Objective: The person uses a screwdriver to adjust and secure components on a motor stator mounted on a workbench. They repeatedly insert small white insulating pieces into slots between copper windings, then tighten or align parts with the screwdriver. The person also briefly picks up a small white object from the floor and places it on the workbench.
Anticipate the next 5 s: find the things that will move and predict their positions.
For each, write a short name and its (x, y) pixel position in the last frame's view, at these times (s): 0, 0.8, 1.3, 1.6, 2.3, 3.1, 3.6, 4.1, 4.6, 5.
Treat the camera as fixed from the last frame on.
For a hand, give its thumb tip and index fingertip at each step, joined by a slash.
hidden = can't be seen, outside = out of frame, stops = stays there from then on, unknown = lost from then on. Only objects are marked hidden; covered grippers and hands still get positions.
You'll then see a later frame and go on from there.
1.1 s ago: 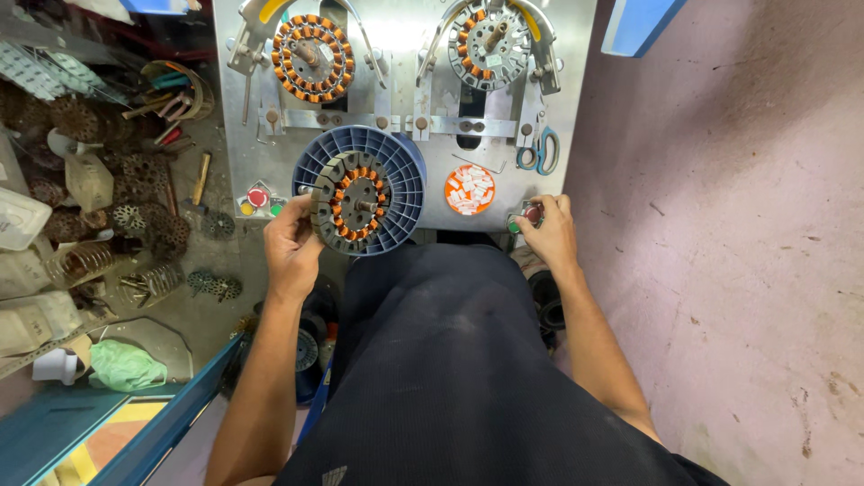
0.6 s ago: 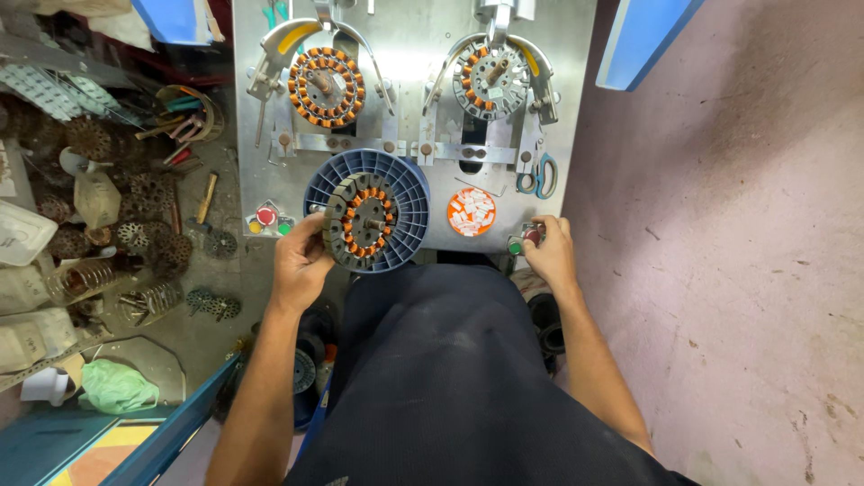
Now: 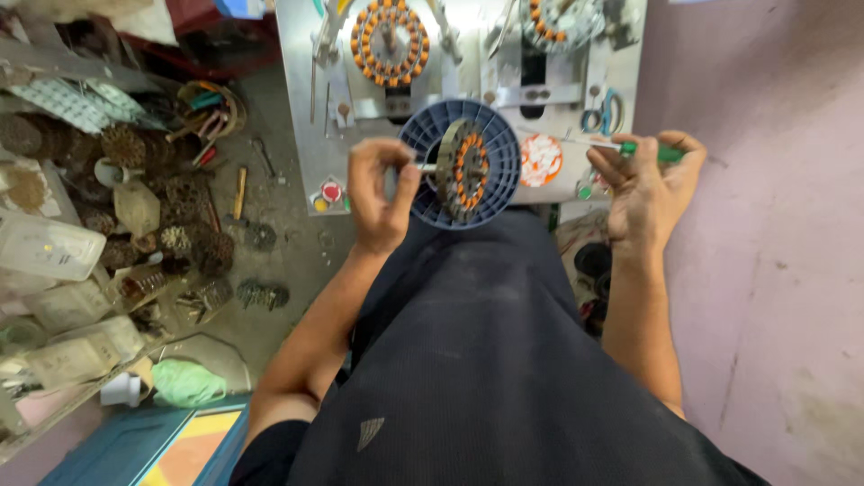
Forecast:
motor stator with copper windings: (462, 170) (556, 152) (558, 157) (557, 156) (560, 161) (546, 164) (553, 178) (567, 159) (563, 152) (584, 141)
green-handled screwdriver: (637, 150) (623, 206) (623, 173) (637, 210) (615, 217) (645, 158) (606, 162) (641, 131) (631, 142) (640, 150)
left hand: (413, 162)/(396, 139) (546, 152)/(572, 108) (552, 164)/(571, 127) (547, 170)/(564, 132) (552, 170)/(572, 131) (541, 159)/(560, 127) (542, 171)/(568, 141) (550, 228)/(590, 103) (561, 219)/(586, 104) (595, 174)/(610, 101)
right hand: (648, 141)/(663, 137) (598, 189)/(673, 208) (601, 174)/(655, 189) (615, 188)/(683, 211) (595, 198)/(659, 223) (613, 149)/(687, 127) (581, 164)/(619, 132) (641, 136)/(646, 126) (619, 147)/(627, 141) (627, 153)/(631, 147)

